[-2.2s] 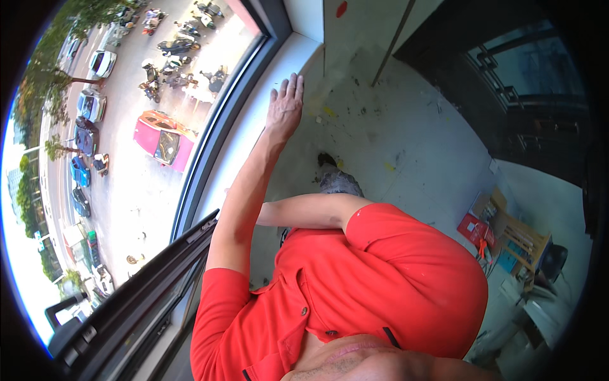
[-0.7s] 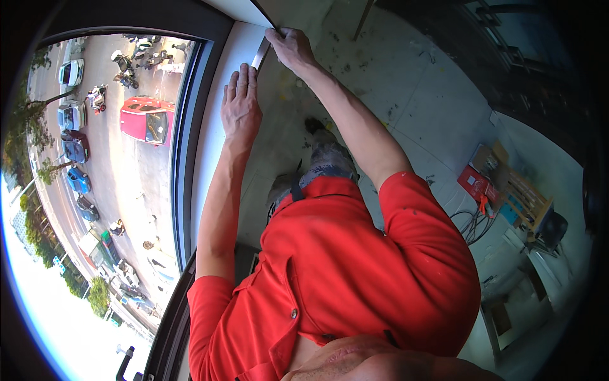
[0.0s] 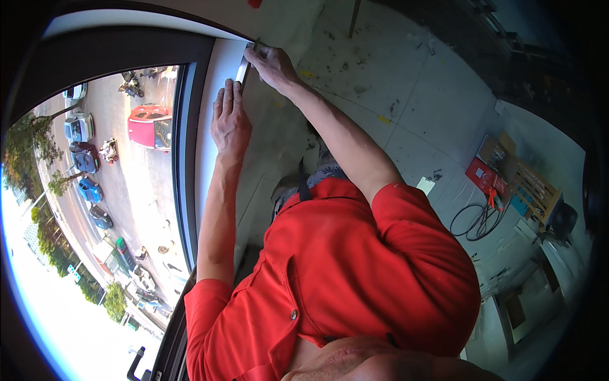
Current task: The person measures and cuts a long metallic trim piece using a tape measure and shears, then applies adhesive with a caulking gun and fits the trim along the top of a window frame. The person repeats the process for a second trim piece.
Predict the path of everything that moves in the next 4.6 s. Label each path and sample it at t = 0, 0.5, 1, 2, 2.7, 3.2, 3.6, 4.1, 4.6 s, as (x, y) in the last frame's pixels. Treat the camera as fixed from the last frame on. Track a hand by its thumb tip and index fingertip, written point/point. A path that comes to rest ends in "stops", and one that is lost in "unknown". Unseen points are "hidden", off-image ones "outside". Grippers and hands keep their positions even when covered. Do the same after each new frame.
long metallic trim strip: (242, 72) (232, 67) (226, 69) (213, 67) (210, 65) (210, 64) (196, 156) (209, 173) (199, 217)
left hand: (235, 105)/(238, 83) (224, 103)/(228, 84) (219, 103)/(220, 85) (208, 103)/(208, 85) (206, 101)/(203, 82) (203, 95)/(204, 74) (208, 89)/(203, 68) (232, 197)/(244, 194) (200, 243)/(203, 239)
right hand: (248, 53)/(252, 64) (254, 43)/(258, 42) (246, 35)/(247, 36) (242, 27)/(234, 31) (231, 31)/(226, 36) (213, 45)/(228, 53) (223, 28)/(234, 36) (224, 39)/(233, 50) (201, 101)/(212, 110)

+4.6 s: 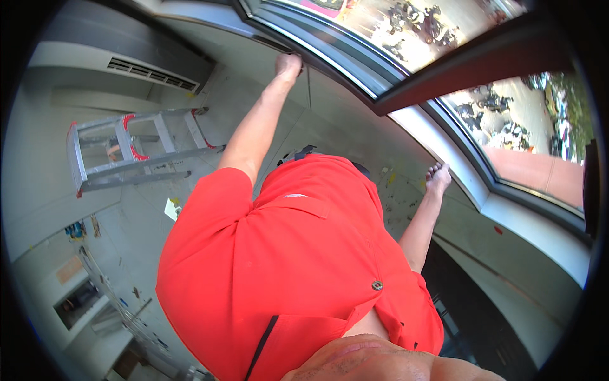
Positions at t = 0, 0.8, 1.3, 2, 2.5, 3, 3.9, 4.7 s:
long metallic trim strip: (343, 80) (333, 67) (281, 47) (228, 21) (243, 23) (248, 25) (223, 22) (248, 27)
left hand: (298, 54)/(301, 61) (236, 34)/(243, 42) (170, 15)/(175, 22) (170, 10)/(178, 15) (171, 9)/(177, 14) (175, 7)/(182, 12) (181, 14)/(187, 17) (166, 10)/(175, 15)
right hand: (449, 163)/(437, 163) (434, 144)/(426, 145) (413, 140)/(407, 140) (158, 8)/(164, 10) (174, 14)/(182, 10) outside outside unknown

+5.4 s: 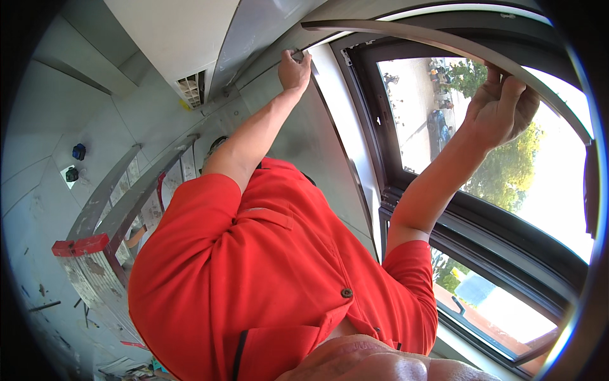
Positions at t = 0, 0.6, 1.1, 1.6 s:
bronze metallic trim strip: (481, 51) (482, 102) (384, 122) (168, 336)
left hand: (309, 55)/(295, 52) (303, 66)/(288, 59) (251, 202)/(251, 200) (249, 366)/(213, 369)
right hand: (521, 77)/(529, 73) (513, 120)/(523, 115) (356, 148)/(359, 144) (232, 300)/(233, 301)

